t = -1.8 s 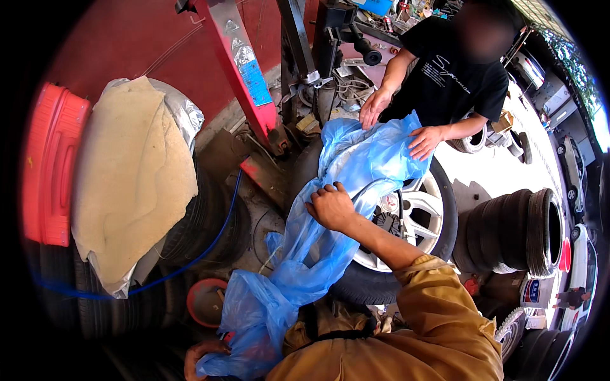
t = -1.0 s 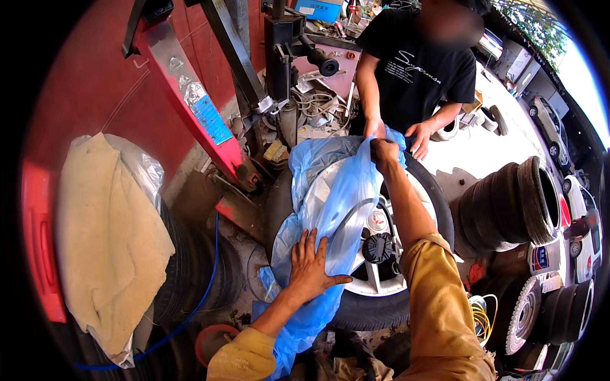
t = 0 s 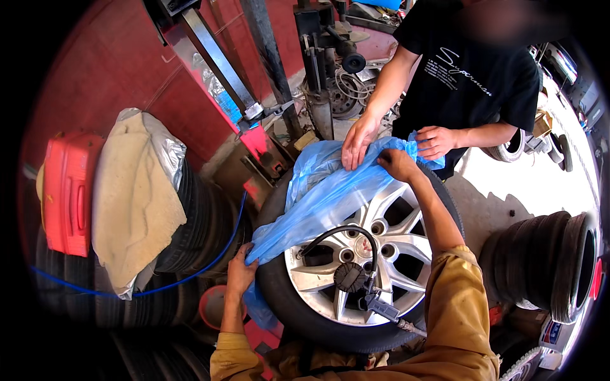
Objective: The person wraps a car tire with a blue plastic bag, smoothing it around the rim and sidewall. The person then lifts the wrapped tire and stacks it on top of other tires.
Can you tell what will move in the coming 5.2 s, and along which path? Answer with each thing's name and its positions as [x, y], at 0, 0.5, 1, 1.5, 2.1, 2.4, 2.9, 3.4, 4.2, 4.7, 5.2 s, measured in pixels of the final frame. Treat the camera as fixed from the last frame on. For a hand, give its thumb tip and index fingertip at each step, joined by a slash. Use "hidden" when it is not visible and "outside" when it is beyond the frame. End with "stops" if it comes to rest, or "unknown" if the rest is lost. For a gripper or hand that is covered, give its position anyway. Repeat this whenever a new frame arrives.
blue plastic bag: [319, 195] [319, 174] [321, 168] [343, 161] [363, 158] [382, 159] [376, 160] [373, 165] [374, 175] [295, 210] [265, 247]
left hand: [256, 262]/[248, 246] [326, 223]/[331, 207] [302, 205]/[299, 199] [271, 253]/[267, 243] [302, 170]/[296, 159] [301, 184]/[306, 180] [314, 192]/[313, 180] [319, 188]/[317, 180] [335, 177]/[331, 173] [323, 178]/[322, 179] [271, 271]/[270, 256]
right hand: [377, 161]/[380, 161] [352, 197]/[350, 174] [371, 177]/[374, 172] [395, 181]/[398, 179] [430, 199]/[427, 194] [446, 222]/[444, 217] [429, 203]/[438, 190] [456, 251]/[457, 247] [411, 212]/[415, 198] [417, 196]/[417, 198] [415, 295]/[416, 287]

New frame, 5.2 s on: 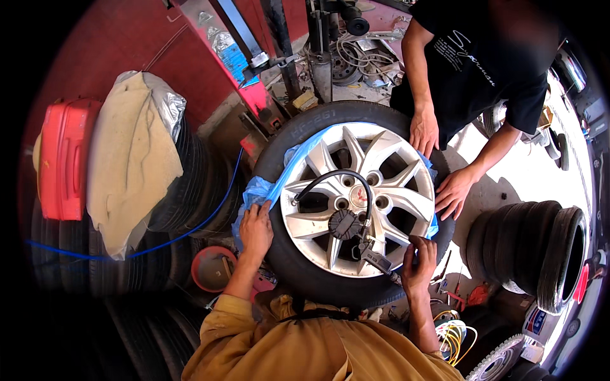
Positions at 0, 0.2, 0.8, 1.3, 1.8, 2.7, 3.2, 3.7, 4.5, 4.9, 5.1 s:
blue plastic bag: [262, 193] [246, 210] [259, 230] [283, 208] [280, 242] [296, 256] [297, 255] [315, 270] [340, 285] [344, 290] [325, 276]
left hand: [267, 218]/[267, 202] [277, 207]/[278, 199] [291, 173]/[307, 157] [296, 170]/[306, 160] [296, 186]/[305, 177] [293, 168]/[305, 146] [303, 171]/[310, 149] [289, 223]/[291, 197] [294, 262]/[299, 247] [295, 265]/[304, 254] [301, 274]/[308, 256]
right hand: [410, 247]/[411, 238] [303, 256]/[303, 238] [243, 238]/[243, 241] [235, 255]/[245, 244] [252, 267]/[261, 264] [326, 298]/[334, 291] [329, 295]/[337, 286] [348, 304]/[359, 295] [293, 269]/[306, 256] [297, 272]/[314, 260] [304, 309]/[323, 297]

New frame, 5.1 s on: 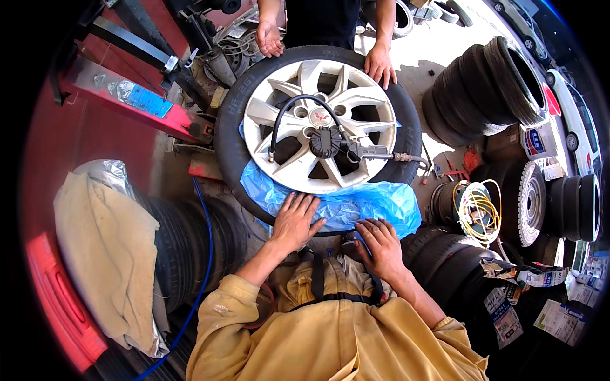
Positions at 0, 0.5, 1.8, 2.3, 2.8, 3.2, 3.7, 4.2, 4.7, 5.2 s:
blue plastic bag: [343, 207] [317, 206] [366, 193] [357, 191] [359, 188] [350, 191] [344, 192] stops
tire inflator gauge with hose: [325, 142] [325, 142] [325, 142] [325, 142] [325, 142] [325, 142] [325, 142] [325, 142] [334, 131] [346, 134]
left hand: [323, 217]/[317, 198] [370, 215]/[366, 190] [386, 197]/[379, 180] [391, 180]/[378, 162] [397, 178]/[384, 155] [378, 196]/[375, 184] [287, 202]/[267, 188] [332, 206]/[312, 194] [315, 206]/[295, 196] [292, 188]/[273, 177]
right hand: [352, 243]/[357, 219] [381, 195]/[384, 181] [392, 187]/[387, 168] [410, 184]/[403, 161] [417, 183]/[413, 162] [390, 161]/[385, 147] [394, 158]/[393, 144] [406, 155]/[400, 141] [386, 133]/[373, 114] [382, 142]/[369, 119]

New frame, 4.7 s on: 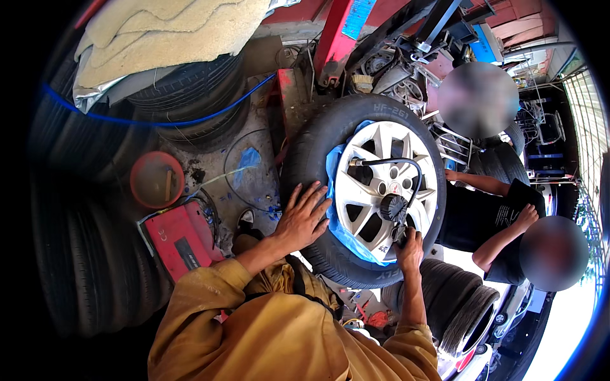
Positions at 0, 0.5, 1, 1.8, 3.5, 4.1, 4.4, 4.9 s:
tire inflator gauge with hose: [393, 208] [391, 217] hidden hidden [378, 210] [375, 208] [375, 208] [374, 215]
left hand: [325, 221]/[327, 198] [326, 189]/[329, 167] [368, 244]/[374, 224] [406, 254]/[400, 235] [343, 98]/[306, 89] [344, 96]/[309, 88] [346, 98]/[312, 86] [347, 102]/[308, 91]
right hand: [397, 246]/[408, 229] [388, 247]/[403, 228] [376, 219]/[385, 218] [386, 212]/[390, 211] [388, 244]/[402, 227] [386, 243]/[399, 229] [387, 243]/[399, 230] [387, 250]/[398, 237]

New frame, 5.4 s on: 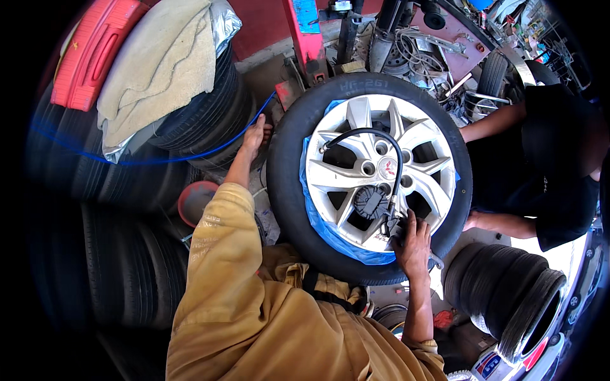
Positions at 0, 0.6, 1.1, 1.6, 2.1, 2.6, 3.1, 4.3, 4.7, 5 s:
car tire on silver rim: [378, 172] [383, 177] [385, 183] [385, 183] [385, 187] hidden hidden [383, 170] [380, 165] [378, 166]
tire inflator gauge with hose: [371, 202] [385, 214] [387, 212] [386, 214] [378, 218] [374, 214] [370, 210] [373, 215] [377, 215] [379, 213]
left hand: [261, 114]/[271, 128] [286, 159]/[299, 162] [282, 160]/[297, 165] [280, 161]/[294, 167] [283, 148]/[296, 156] unknown
right hand: [398, 242]/[412, 212] [345, 264]/[348, 263] [411, 249]/[429, 218] [405, 251]/[414, 232] [406, 252]/[409, 233] [400, 240]/[405, 231] [398, 238]/[401, 230] [401, 241]/[405, 231] [403, 242]/[407, 232] [405, 241]/[411, 229]

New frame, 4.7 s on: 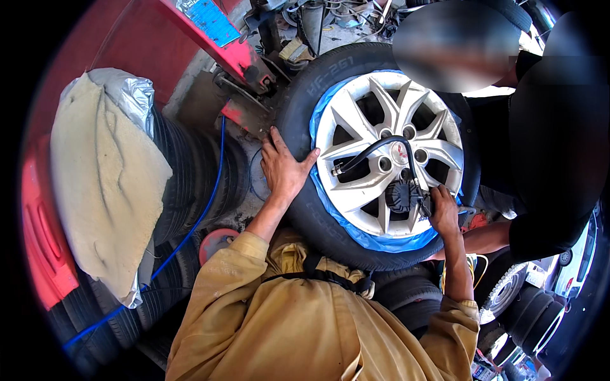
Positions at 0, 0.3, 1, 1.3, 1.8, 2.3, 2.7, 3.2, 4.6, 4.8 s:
car tire on silver rim: [389, 156] [387, 157] [395, 158] [386, 148] [382, 149] [373, 148] [382, 156] [378, 158] [375, 149] [367, 143]
tire inflator gauge with hose: [400, 195] [403, 192] [379, 198] [388, 196] [405, 175] [389, 149] [390, 133] [384, 142] [385, 151] [383, 152]
left hand: [316, 152]/[270, 129] [316, 150]/[271, 128] [358, 191]/[362, 164] [346, 185]/[348, 159] [320, 197]/[304, 181] [302, 198]/[258, 197] [318, 192]/[278, 187] [311, 199]/[274, 197] [306, 215]/[280, 215] [290, 221]/[274, 216]
right hand: [432, 205]/[433, 195] [433, 203]/[433, 190] [418, 215]/[421, 203] [415, 209]/[419, 203] [425, 185]/[425, 177] [406, 179]/[413, 153] [407, 163]/[414, 135] [402, 172]/[411, 143] [403, 181]/[410, 154] [401, 182]/[408, 154]

